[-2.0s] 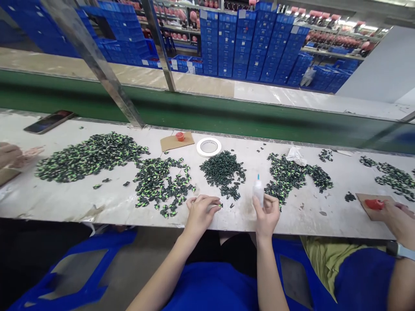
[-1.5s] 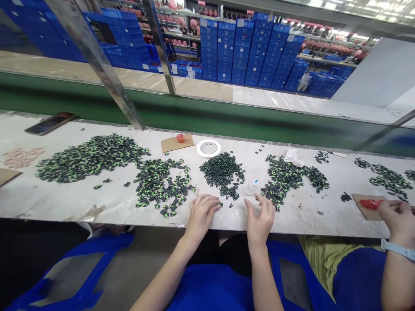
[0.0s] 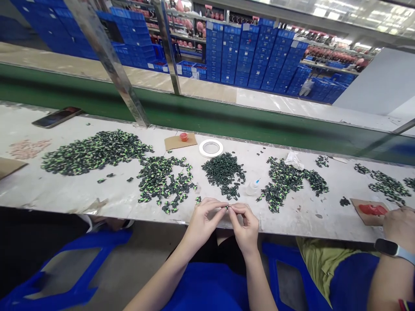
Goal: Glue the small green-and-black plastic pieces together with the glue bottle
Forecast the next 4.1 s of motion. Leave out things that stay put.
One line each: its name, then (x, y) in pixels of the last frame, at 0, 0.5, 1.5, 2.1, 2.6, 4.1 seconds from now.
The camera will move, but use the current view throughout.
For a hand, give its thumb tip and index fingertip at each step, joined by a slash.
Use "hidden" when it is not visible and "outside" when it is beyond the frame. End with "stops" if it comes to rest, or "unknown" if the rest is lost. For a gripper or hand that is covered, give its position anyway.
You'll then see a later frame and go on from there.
glue bottle with blue tip: (253, 188) (253, 188) (253, 188) (253, 188) (255, 189) (241, 201)
green-and-black plastic piece: (228, 207) (230, 211) (231, 212) (265, 202) hidden hidden
small dark green plastic piece: (229, 207) (231, 211) (231, 212) (265, 202) hidden hidden
green-and-black plastic piece: hidden hidden hidden (198, 200) (199, 200) (222, 203)
left hand: (225, 208)/(229, 207) (227, 213)/(232, 212) (224, 212)/(232, 212) (206, 197)/(210, 193) (199, 188)/(203, 190) (218, 204)/(221, 202)
right hand: (231, 210)/(229, 213) (230, 214)/(235, 206) (231, 215)/(235, 206) (264, 204)/(265, 204) (248, 189)/(255, 187) (243, 196)/(243, 207)

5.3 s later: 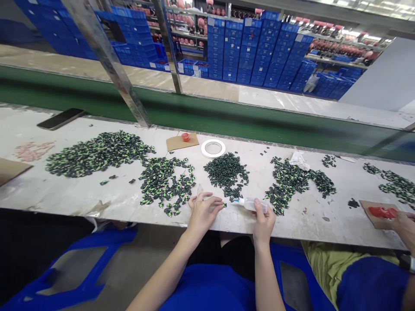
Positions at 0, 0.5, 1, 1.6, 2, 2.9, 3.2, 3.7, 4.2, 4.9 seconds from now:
glue bottle with blue tip: (252, 205) (255, 192) (251, 187) stops
green-and-black plastic piece: (225, 205) (224, 205) (223, 202) (219, 201) (224, 202) (231, 207) (232, 211) (227, 219) (263, 200) hidden
small dark green plastic piece: hidden hidden (232, 200) (229, 199) (228, 202) (232, 207) (233, 211) (229, 219) (264, 200) hidden
green-and-black plastic piece: hidden hidden hidden hidden hidden hidden hidden (199, 202) (200, 201) (214, 204)
left hand: (221, 206)/(223, 204) (222, 206)/(226, 206) (219, 202)/(221, 201) (218, 203)/(218, 201) (221, 203)/(222, 202) (228, 210)/(232, 207) (228, 214)/(233, 212) (225, 221)/(229, 219) (202, 205)/(205, 198) (210, 203)/(215, 205)
right hand: (256, 199)/(254, 208) (244, 189)/(257, 186) (237, 196)/(233, 198) (233, 200)/(229, 201) (231, 203)/(228, 204) (233, 211)/(235, 204) (232, 216)/(237, 202) (227, 224)/(236, 214) (265, 203)/(263, 203) (248, 194)/(252, 190)

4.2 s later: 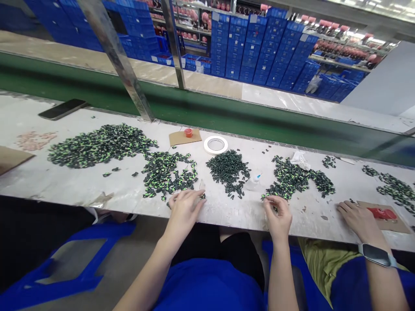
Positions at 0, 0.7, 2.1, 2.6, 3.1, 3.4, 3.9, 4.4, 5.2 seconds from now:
glue bottle with blue tip: (254, 183) (256, 186) (242, 199) (242, 199) (242, 200) (243, 200) (259, 188) stops
green-and-black plastic piece: (203, 196) (216, 200) (222, 202) (223, 202) (222, 202) (223, 201) (222, 203) (222, 201) (227, 200)
left hand: (204, 200)/(207, 193) (212, 198)/(216, 200) (219, 204)/(220, 201) (219, 203)/(219, 201) (220, 203)/(220, 202) (220, 202)/(220, 203) (219, 204)/(222, 200) (217, 201)/(220, 201) (222, 202)/(226, 200)
right hand: (266, 201)/(265, 200) (250, 191)/(254, 188) (243, 195)/(240, 203) (244, 195)/(242, 204) (243, 195)/(243, 207) (244, 195)/(244, 207) (255, 191)/(263, 191) (253, 191)/(258, 185) (239, 201)/(236, 197)

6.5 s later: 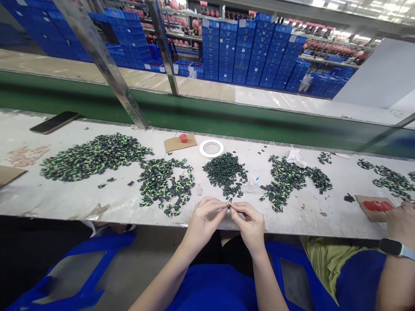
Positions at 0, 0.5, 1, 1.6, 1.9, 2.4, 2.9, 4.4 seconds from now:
glue bottle with blue tip: (252, 186) (252, 186) (252, 186) (252, 186) (252, 186) (252, 186) (251, 189) (234, 203)
green-and-black plastic piece: (229, 206) (229, 212) (234, 216) hidden hidden hidden hidden hidden
small dark green plastic piece: (230, 206) (230, 212) (235, 216) hidden hidden hidden hidden hidden
green-and-black plastic piece: hidden hidden hidden hidden hidden hidden (203, 205) (215, 208)
left hand: (226, 210)/(231, 207) (227, 215)/(232, 213) (231, 219)/(234, 215) (240, 185)/(237, 168) (230, 196)/(233, 175) (228, 193)/(237, 176) (199, 205)/(201, 205) (213, 207)/(211, 207)
right hand: (231, 210)/(227, 209) (230, 215)/(234, 203) (233, 220)/(238, 210) (270, 197)/(270, 192) (244, 201)/(241, 193) (250, 202)/(244, 195) (246, 187)/(253, 186) (235, 198)/(233, 205)

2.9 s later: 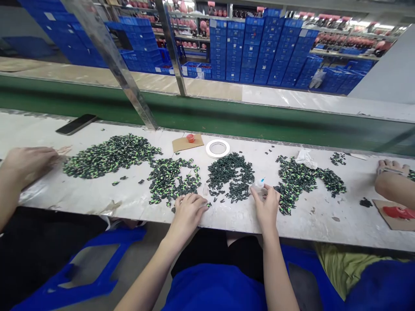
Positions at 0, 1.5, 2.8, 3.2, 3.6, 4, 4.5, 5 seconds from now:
glue bottle with blue tip: (258, 191) (241, 204) (267, 195) (260, 195) (262, 199) stops
green-and-black plastic piece: (209, 205) (221, 209) (213, 200) (215, 200) (215, 202) (213, 205) (220, 210) (223, 209)
small dark green plastic piece: hidden hidden hidden hidden hidden hidden (221, 195) (228, 208)
left hand: (205, 205)/(208, 205) (219, 207)/(217, 207) (211, 202)/(214, 201) (212, 199)/(215, 200) (211, 200)/(216, 205) (209, 206)/(211, 205) (217, 211)/(221, 209) (219, 209)/(224, 208)
right hand: (253, 188)/(260, 187) (241, 199)/(240, 206) (258, 193)/(267, 191) (252, 192)/(264, 192) (261, 214)/(272, 214) (219, 199)/(218, 199) (221, 195)/(220, 199) (229, 209)/(226, 206)

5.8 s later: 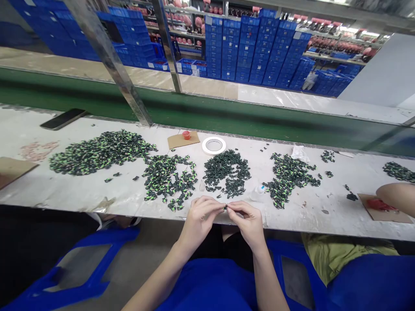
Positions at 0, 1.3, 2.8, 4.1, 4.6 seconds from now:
glue bottle with blue tip: (257, 194) (257, 194) (260, 203) (241, 201) (240, 201)
left hand: (221, 208)/(228, 207) (227, 214)/(231, 213) (216, 206)/(221, 202) stops
right hand: (227, 209)/(225, 208) (230, 215)/(233, 205) (256, 204)/(259, 202) (239, 195)/(240, 204) (238, 196)/(239, 204)

